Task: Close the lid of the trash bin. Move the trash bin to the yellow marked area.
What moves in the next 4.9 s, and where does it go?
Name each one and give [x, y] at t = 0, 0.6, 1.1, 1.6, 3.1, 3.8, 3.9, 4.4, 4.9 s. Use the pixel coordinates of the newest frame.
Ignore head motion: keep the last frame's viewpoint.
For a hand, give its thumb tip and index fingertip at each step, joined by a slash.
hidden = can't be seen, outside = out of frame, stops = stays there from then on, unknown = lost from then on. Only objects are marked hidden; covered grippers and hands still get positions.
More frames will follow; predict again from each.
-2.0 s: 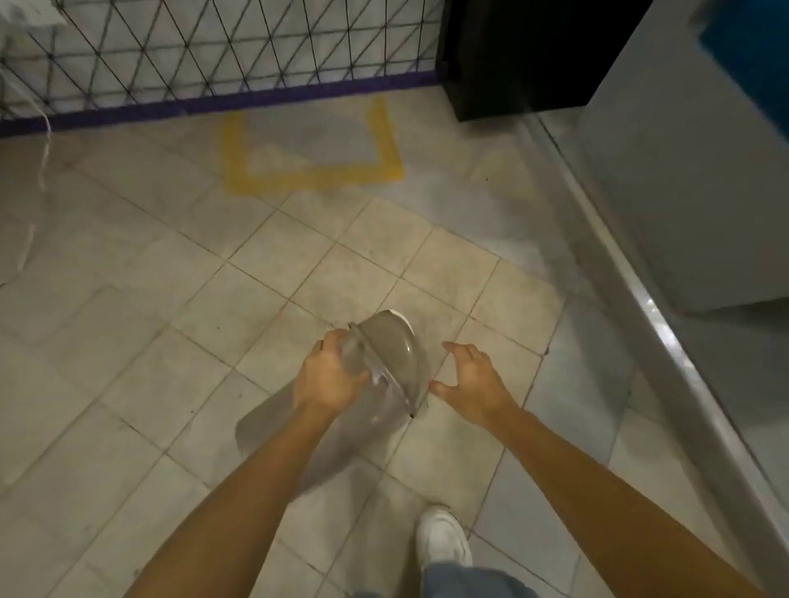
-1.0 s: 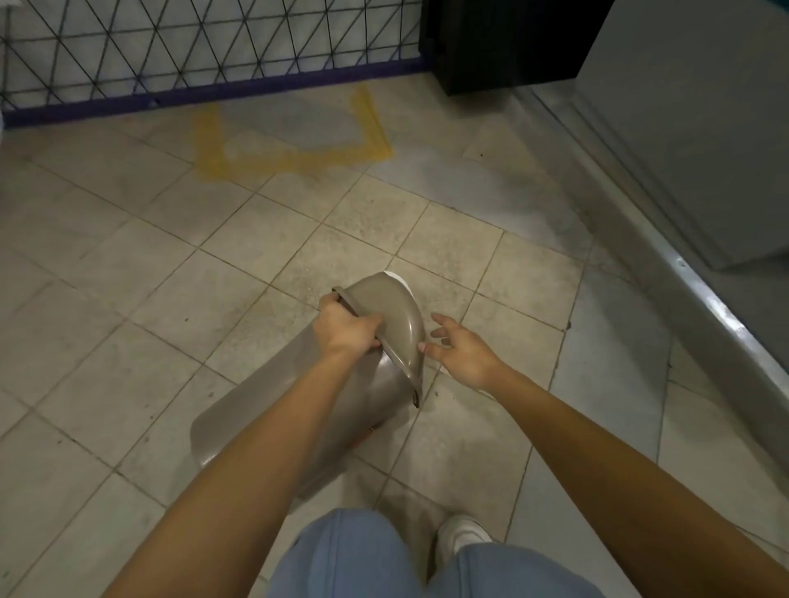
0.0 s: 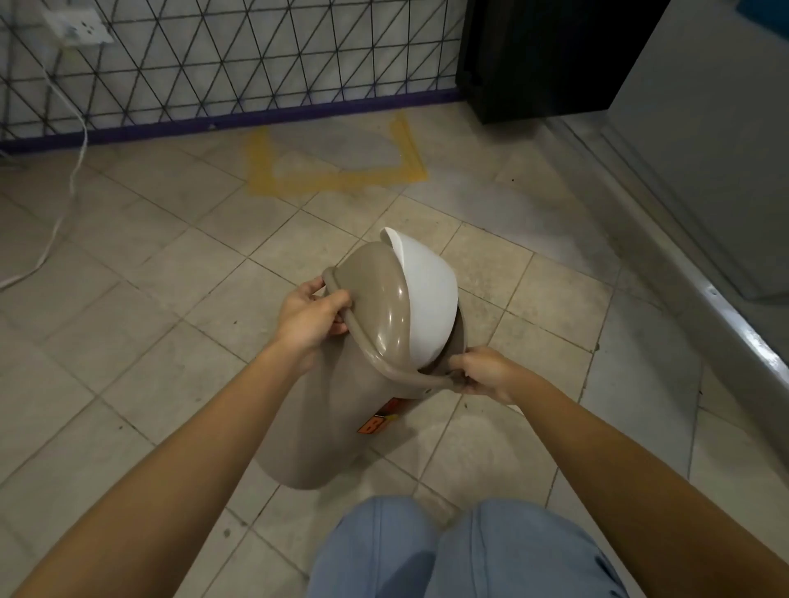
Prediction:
beige trash bin with white swing lid: [367, 358] [393, 329] [399, 319] [400, 323] [391, 246] [393, 200] [394, 199] [386, 190] [376, 166]
left hand: [350, 300]/[325, 276] [323, 311]/[334, 299] [324, 322]/[332, 297] [326, 319]/[315, 297] [372, 299]/[322, 235] [376, 255]/[329, 200] [376, 252]/[330, 198] [367, 245]/[362, 227] [356, 214]/[358, 203]
right hand: [444, 369]/[444, 369] [444, 334]/[468, 308] [443, 350]/[477, 306] [438, 367]/[485, 283] [411, 290]/[453, 207] [412, 241]/[446, 168] [411, 240]/[445, 166] [411, 230]/[437, 161] [398, 203]/[427, 147]

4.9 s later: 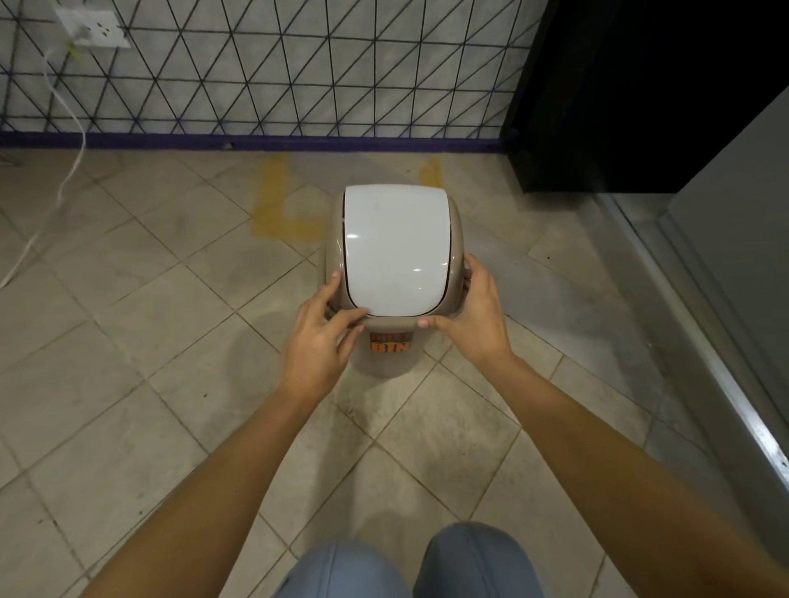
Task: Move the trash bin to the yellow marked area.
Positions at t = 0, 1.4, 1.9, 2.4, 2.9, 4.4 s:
beige trash bin with white swing lid: [393, 276] [383, 194] [360, 155] [357, 127] [359, 113] [352, 79]
left hand: [360, 327]/[364, 314] [361, 227]/[319, 195] [340, 185]/[305, 155] [340, 156]/[309, 123] [338, 137]/[310, 110] [329, 97]/[307, 80]
right hand: [413, 322]/[460, 254] [401, 227]/[430, 193] [377, 186]/[409, 153] [375, 159]/[401, 129] [378, 139]/[405, 110] [375, 98]/[390, 79]

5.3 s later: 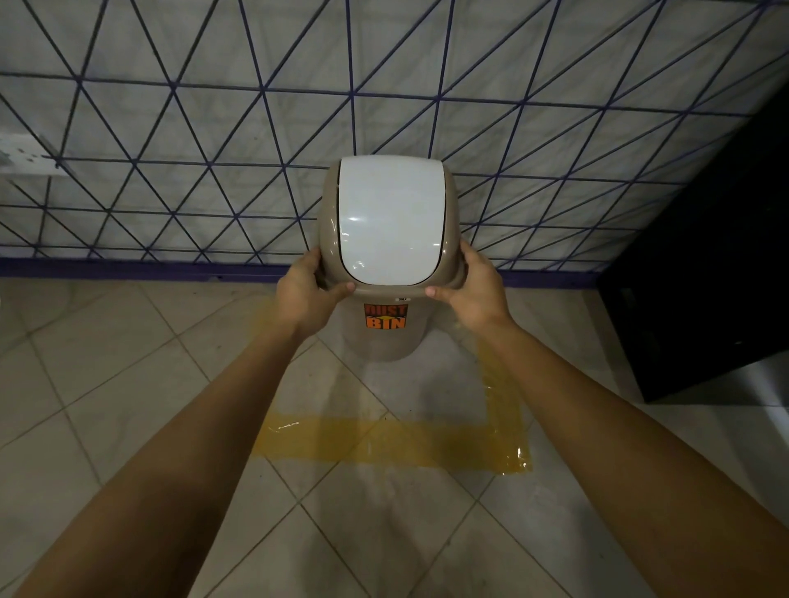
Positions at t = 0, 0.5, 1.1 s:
left hand: [353, 285]/[333, 245] [360, 288]/[324, 226] [361, 288]/[333, 238]

